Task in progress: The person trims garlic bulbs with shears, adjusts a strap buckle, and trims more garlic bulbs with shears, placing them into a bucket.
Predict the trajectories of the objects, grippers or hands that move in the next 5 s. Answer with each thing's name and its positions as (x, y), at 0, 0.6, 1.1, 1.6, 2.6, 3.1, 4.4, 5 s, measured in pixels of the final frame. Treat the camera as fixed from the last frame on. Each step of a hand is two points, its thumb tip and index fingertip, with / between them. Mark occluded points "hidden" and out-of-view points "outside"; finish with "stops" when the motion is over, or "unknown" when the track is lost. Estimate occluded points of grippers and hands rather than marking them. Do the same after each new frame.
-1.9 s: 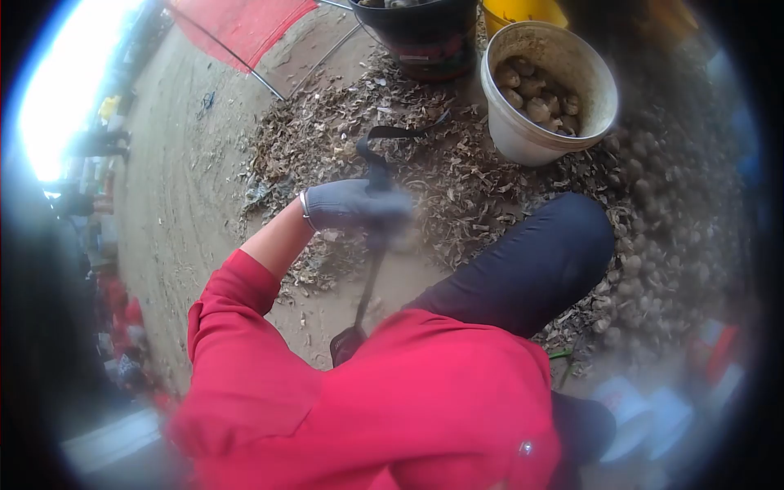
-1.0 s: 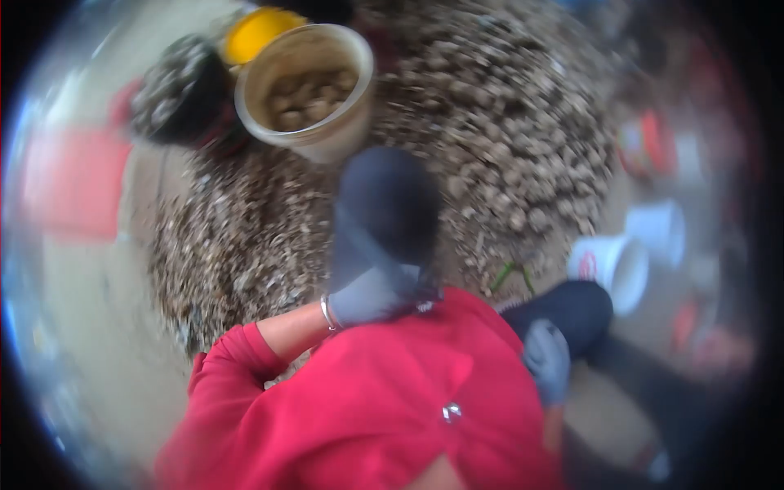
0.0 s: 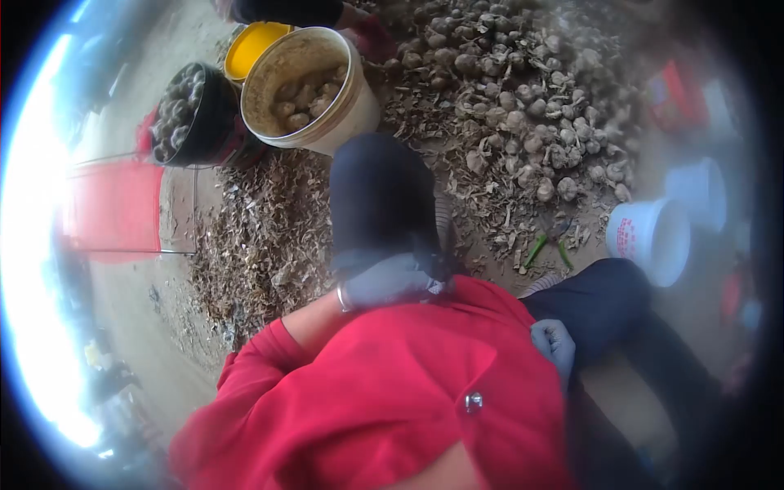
black strap with plastic buckle: (416, 267) (157, 414) (753, 273) (688, 244) (674, 269) (666, 259) (675, 249) (680, 260)
left hand: (438, 285)/(444, 288) (159, 455)/(190, 453) unknown
right hand: (532, 336)/(531, 329) (496, 285)/(488, 251) (748, 306)/(728, 183) (689, 253)/(708, 234) (681, 279)/(686, 256) (659, 279)/(672, 249) (689, 269)/(704, 239) (691, 271)/(701, 246)

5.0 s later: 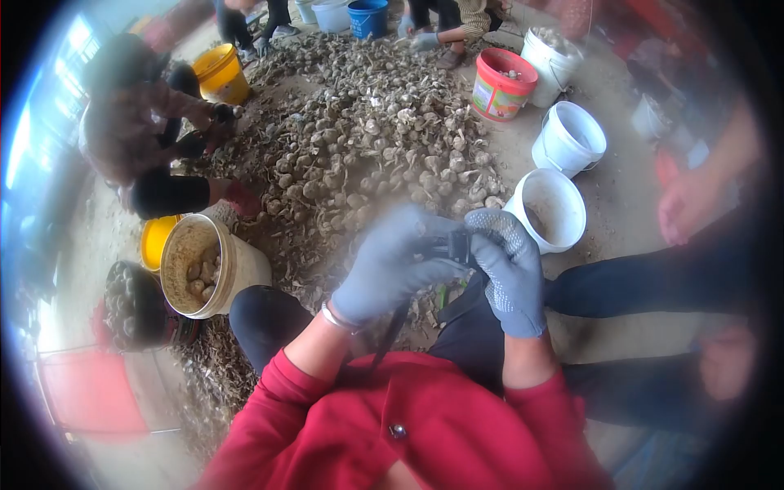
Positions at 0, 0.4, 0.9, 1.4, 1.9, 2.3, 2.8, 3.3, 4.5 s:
black strap with plastic buckle: (451, 247) (462, 244) (439, 248) (440, 241) (444, 229) (444, 224) (451, 218) (451, 218) (457, 227)
left hand: (458, 276)/(461, 232) (443, 258)/(444, 227) (439, 250)/(444, 228) (427, 241)/(434, 220) (435, 237)/(439, 214) (431, 233)/(430, 204) (408, 210)/(417, 187) (393, 216)/(397, 208) (438, 235)/(444, 218)
right hand: (477, 242)/(473, 216) (463, 252)/(465, 227) (460, 248)/(463, 236) (442, 248)/(448, 237) (452, 226)/(447, 218) (452, 236)/(446, 209) (455, 227)/(469, 212) (465, 233)/(474, 208) (446, 240)/(456, 207)

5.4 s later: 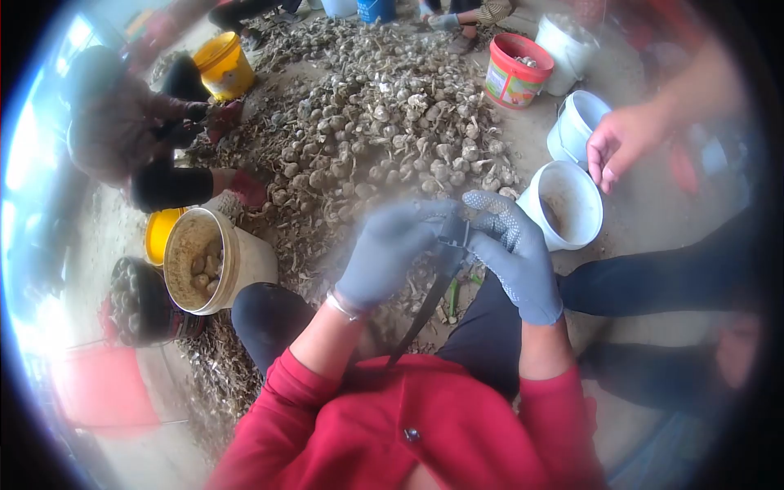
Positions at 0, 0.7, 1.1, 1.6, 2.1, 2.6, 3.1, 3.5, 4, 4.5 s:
black strap with plastic buckle: (454, 235) (462, 257) (480, 247) (477, 242) (465, 257) (467, 254) (473, 250) (475, 249) (478, 253) (473, 247)
left hand: (435, 230)/(445, 207) (456, 247)/(460, 252) (451, 248)/(456, 259) (467, 239)/(475, 252) (452, 251)/(466, 251) (461, 240)/(457, 240) (459, 238)/(460, 237) (456, 252)/(459, 204) (474, 285)/(477, 230) (474, 270)/(467, 235)
right hand: (475, 238)/(469, 200) (466, 246)/(476, 217) (507, 228)/(503, 209) (470, 263)/(469, 213) (491, 260)/(482, 223) (459, 273)/(459, 228) (466, 262)/(471, 223) (499, 251)/(500, 215) (492, 247)/(490, 215) (472, 269)/(471, 220)

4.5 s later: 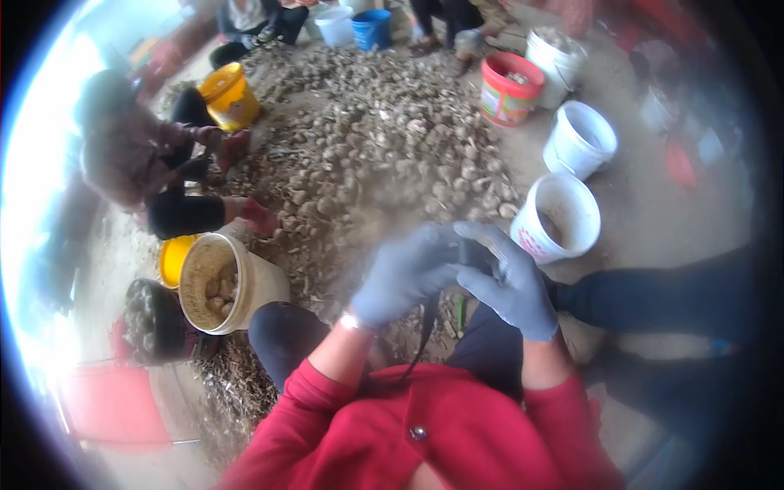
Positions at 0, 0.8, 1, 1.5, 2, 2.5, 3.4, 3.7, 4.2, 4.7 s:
black strap with plastic buckle: (466, 254) (456, 245) (467, 244) (488, 235) (492, 246) (361, 291) (298, 402) (299, 407) hidden hidden
left hand: (467, 274)/(460, 245) (461, 267)/(456, 238) (449, 268)/(450, 227) (432, 259)/(438, 203) (483, 252)/(494, 239) (346, 153)/(366, 165) (308, 415)/(315, 393) (309, 430)/(305, 407) (301, 398)/(299, 398) (328, 372)/(326, 376)
right hand: (466, 274)/(462, 231) (460, 263)/(455, 222) (457, 266)/(458, 214) (488, 245)/(491, 218) (481, 258)/(479, 223) (582, 318)/(577, 307) (298, 381)/(297, 388) (309, 393)/(304, 388) (516, 402)/(516, 403) (531, 416)/(545, 431)

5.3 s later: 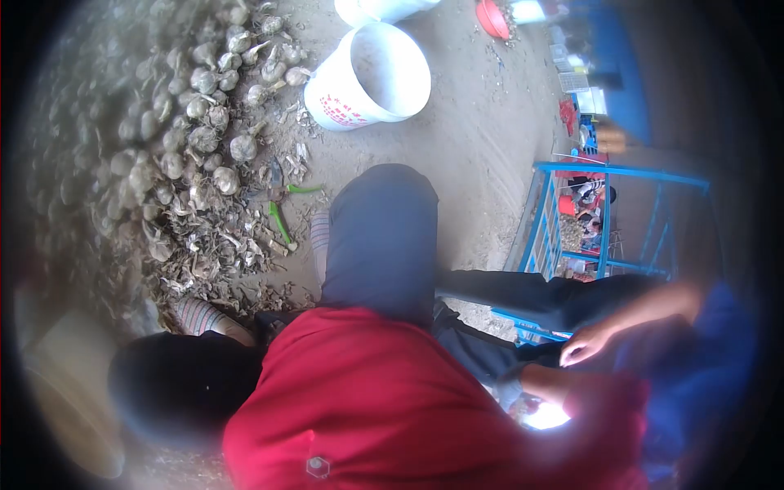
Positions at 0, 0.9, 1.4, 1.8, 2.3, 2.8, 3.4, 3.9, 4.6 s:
black strap with plastic buckle: hidden (534, 394) (527, 382) (473, 343) outside (311, 323) (322, 336) (328, 323) (319, 346)
left hand: (226, 393)/(227, 395) (226, 352)/(226, 360) (218, 361)/(219, 371) (207, 401)/(214, 412) outside (288, 359)/(280, 349) (308, 373)/(311, 363) (325, 361)/(313, 349) (297, 371)/(288, 349)
right hand: (491, 422)/(504, 419) (569, 392)/(573, 389) (530, 371)/(541, 370) (486, 332)/(474, 337) (392, 315)/(387, 312) (342, 336)/(341, 346) (340, 337)/(339, 346) (331, 351)/(327, 339) (341, 345)/(331, 342)

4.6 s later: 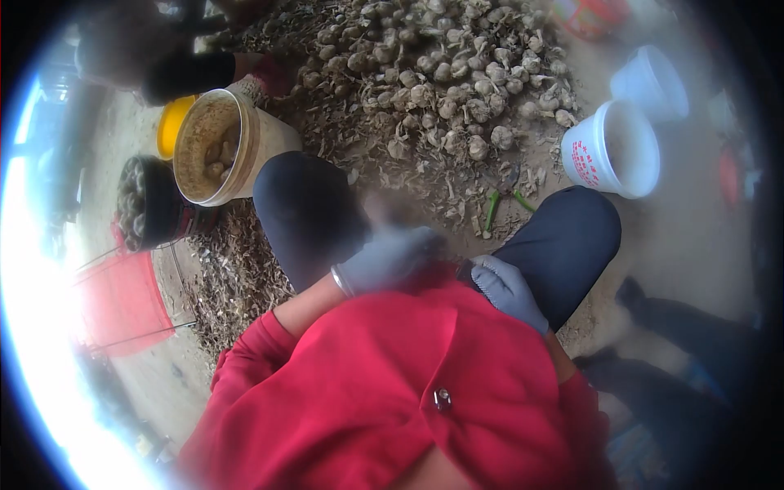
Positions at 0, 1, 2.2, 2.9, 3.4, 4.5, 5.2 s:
black strap with plastic buckle: (458, 267) (456, 264) (462, 277) (462, 275) (465, 272) (458, 276) (433, 281)
left hand: (429, 258)/(440, 241) (433, 262)/(458, 213) (438, 277)/(447, 276) (443, 276)/(451, 272) (447, 275)/(451, 271) (439, 259)/(459, 239) (321, 355)/(323, 354)
right hand: (476, 271)/(469, 270) (442, 277)/(446, 283) (480, 257)/(474, 266) (471, 262)/(471, 268) (481, 258)/(478, 265) (476, 262)/(468, 266) (509, 417)/(508, 414)

